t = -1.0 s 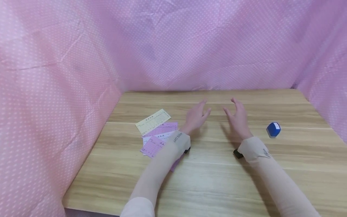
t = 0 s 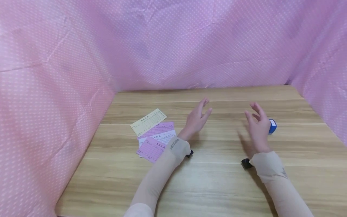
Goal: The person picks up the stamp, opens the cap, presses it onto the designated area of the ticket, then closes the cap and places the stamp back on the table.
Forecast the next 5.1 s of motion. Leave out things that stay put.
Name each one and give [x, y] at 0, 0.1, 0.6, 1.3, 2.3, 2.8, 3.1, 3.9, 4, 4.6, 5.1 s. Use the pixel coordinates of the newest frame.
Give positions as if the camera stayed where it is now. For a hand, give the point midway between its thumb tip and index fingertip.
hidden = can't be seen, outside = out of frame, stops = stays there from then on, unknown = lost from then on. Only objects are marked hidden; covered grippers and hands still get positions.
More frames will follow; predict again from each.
blue stamp: [272, 126] [272, 126] [272, 126] [272, 126] [270, 125] [269, 124] [266, 123] [255, 116] [254, 115] [249, 113] [243, 113]
translucent gray stamp cap: [265, 131] [265, 131] [265, 131] [265, 131] hidden hidden hidden [248, 121] [247, 119] [243, 117] [238, 117]
left hand: [209, 102] [209, 102] [206, 104] [204, 104] [204, 104] [204, 105] stops
right hand: [251, 106] [254, 106] [274, 109] [272, 118] [271, 121] [270, 121] [268, 118] [255, 112] [254, 112] [250, 108] [244, 109]

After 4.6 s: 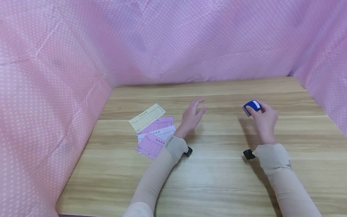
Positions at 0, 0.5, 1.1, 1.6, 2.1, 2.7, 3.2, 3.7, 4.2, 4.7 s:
blue stamp: [252, 107] [246, 107] [242, 107] [239, 106] [233, 106] [229, 106] [220, 107] [214, 107] [212, 105] [210, 104]
translucent gray stamp cap: [246, 112] [240, 111] [236, 111] [233, 110] [227, 110] [223, 110] [214, 110] [209, 112] [205, 108] [203, 106]
right hand: [253, 102] [247, 103] [242, 103] [239, 102] [233, 102] [228, 102] [220, 105] [213, 106] [211, 104] [209, 102]

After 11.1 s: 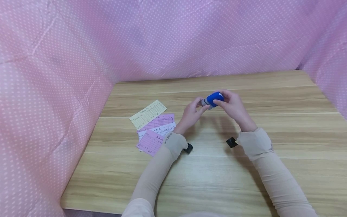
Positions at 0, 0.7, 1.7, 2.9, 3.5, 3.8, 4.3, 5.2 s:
translucent gray stamp cap: [205, 103] [205, 103] [205, 103] [201, 106] [200, 106] stops
left hand: [208, 103] [208, 103] [207, 103] [202, 105] [201, 106] stops

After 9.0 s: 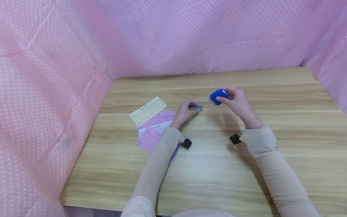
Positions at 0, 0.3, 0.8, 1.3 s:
left hand: [198, 108] [198, 107] [198, 101] [198, 93]

